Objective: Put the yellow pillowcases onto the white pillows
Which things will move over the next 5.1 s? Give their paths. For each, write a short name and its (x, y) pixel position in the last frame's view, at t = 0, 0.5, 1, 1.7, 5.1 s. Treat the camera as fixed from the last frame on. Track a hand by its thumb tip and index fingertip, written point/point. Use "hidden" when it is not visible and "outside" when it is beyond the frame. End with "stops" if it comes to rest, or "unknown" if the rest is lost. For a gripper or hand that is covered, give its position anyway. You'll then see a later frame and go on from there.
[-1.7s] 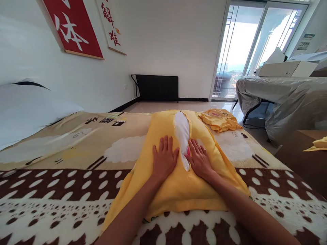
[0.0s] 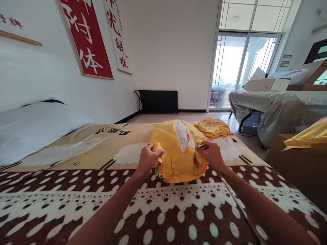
pillow in yellow zippered pillowcase: (178, 148) (177, 140) (180, 139) (182, 140) (199, 163)
left hand: (166, 150)/(163, 149) (183, 146)/(180, 146) (190, 151)/(184, 146) (182, 147)/(181, 147) (142, 151)/(144, 153)
right hand: (198, 149)/(198, 151) (182, 148)/(183, 149) (184, 153)/(184, 152) (190, 157)/(184, 146) unknown

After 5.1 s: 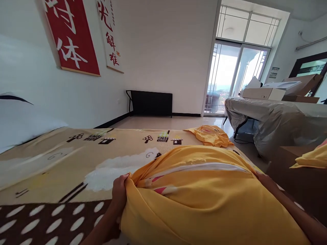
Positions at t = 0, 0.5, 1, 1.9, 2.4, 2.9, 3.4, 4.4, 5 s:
pillow in yellow zippered pillowcase: (204, 192) (194, 194) (192, 201) (190, 198) (182, 201) (177, 203) (177, 206) (181, 204) (187, 194)
left hand: (127, 176)/(129, 179) (122, 183)/(127, 185) unknown

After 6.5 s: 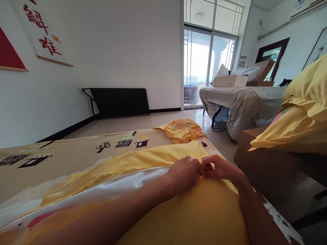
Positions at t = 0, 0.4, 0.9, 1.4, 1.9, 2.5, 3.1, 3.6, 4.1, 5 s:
pillow in yellow zippered pillowcase: (143, 201) (144, 203) (143, 201) (146, 200) (147, 204) (149, 208) (135, 244) outside outside outside
left hand: (196, 173)/(199, 178) (198, 174)/(199, 176) (200, 172)/(200, 171) (197, 174)/(197, 171) (179, 172)/(180, 174) (160, 175)/(158, 182) (152, 182)/(155, 182) (129, 191)/(126, 198) (97, 201)/(90, 211) (33, 235)/outside
right hand: (205, 176)/(204, 177) (206, 177)/(205, 178) (203, 174)/(202, 174) (203, 173)/(203, 174) (202, 177)/(204, 176) (203, 179)/(204, 179) (159, 188)/(155, 192) (153, 194)/(147, 191) (147, 195)/(144, 192) (62, 225)/(61, 235)

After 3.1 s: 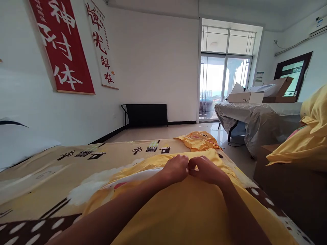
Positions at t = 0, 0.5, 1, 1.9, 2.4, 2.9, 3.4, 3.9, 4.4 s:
pillow in yellow zippered pillowcase: (179, 200) (176, 202) (173, 202) (173, 208) (166, 210) (166, 210) (165, 212) (168, 209) (170, 209)
left hand: (186, 168)/(187, 169) (174, 170)/(173, 174) (159, 172)/(157, 175) (135, 180)/(135, 188) (124, 187)/(123, 194) (118, 187)/(113, 197) (104, 189)/(100, 197) (93, 196)/(96, 202) (71, 207)/(78, 211)
right hand: (191, 171)/(189, 174) (186, 175)/(182, 174) (183, 176)/(180, 176) (144, 180)/(142, 187) (134, 188)/(131, 193) (128, 191)/(125, 192) (125, 191)/(124, 191) (124, 196)/(124, 195) (125, 201)/(126, 204)

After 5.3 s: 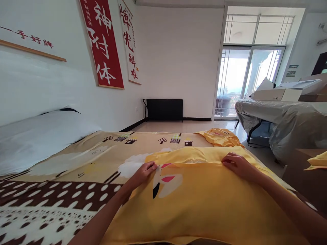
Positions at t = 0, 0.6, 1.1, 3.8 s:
pillow in yellow zippered pillowcase: (202, 189) (203, 190) (204, 182) (151, 156)
left hand: (156, 162)/(151, 170) (161, 161)/(162, 161) (195, 155)/(194, 154) (68, 101)/(73, 108)
right hand: (224, 161)/(223, 164) (235, 155)/(232, 152) (215, 151)/(213, 150) (257, 114)/(253, 117)

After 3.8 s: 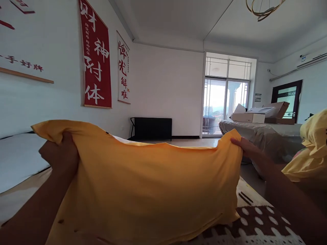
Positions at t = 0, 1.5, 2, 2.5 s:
pillow in yellow zippered pillowcase: (146, 185) (152, 151) (146, 166) (190, 118)
left hand: (70, 137)/(72, 142) (81, 103)/(69, 107) unknown
right hand: (229, 141)/(228, 143) (232, 116)/(230, 121) (225, 124)/(226, 128) (210, 64)/(203, 61)

